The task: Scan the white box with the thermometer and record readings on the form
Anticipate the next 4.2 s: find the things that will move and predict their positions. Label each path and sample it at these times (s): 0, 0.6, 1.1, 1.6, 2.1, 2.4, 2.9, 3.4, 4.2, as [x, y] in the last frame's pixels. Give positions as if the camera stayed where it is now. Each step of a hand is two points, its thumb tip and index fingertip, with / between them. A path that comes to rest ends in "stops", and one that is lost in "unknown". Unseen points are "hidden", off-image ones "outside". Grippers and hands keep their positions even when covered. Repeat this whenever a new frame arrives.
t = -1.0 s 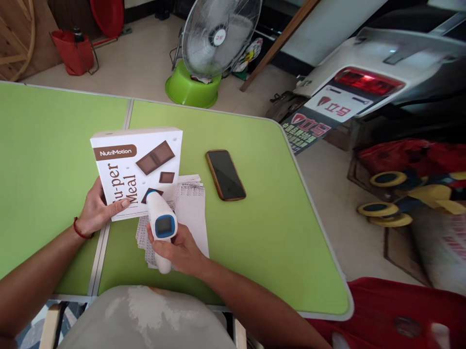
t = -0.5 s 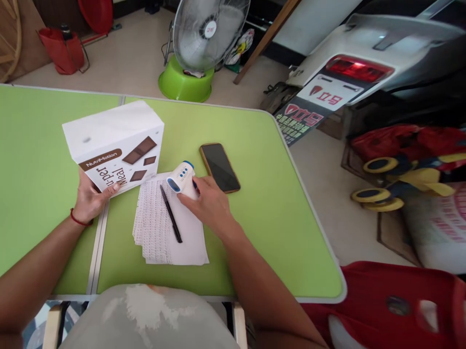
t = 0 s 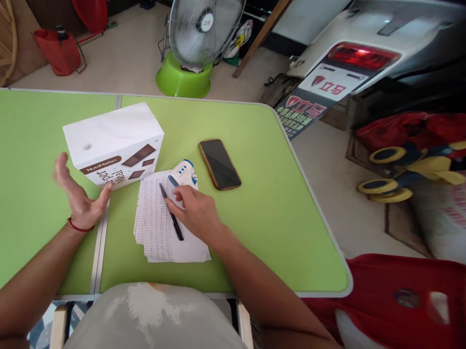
black pen: [172, 212] [184, 206] [189, 204] stops
left hand: [108, 185]/[62, 159] [172, 258]/[175, 257] [166, 234]/[165, 234] [170, 242]/[165, 239] stops
right hand: [169, 197]/[173, 193] [166, 197]/[167, 189] [163, 194]/[161, 190] [165, 192]/[165, 193] [165, 192]/[164, 194] [165, 191]/[165, 193] [165, 192]/[165, 193] [166, 191]/[166, 192] [164, 193]/[162, 194]

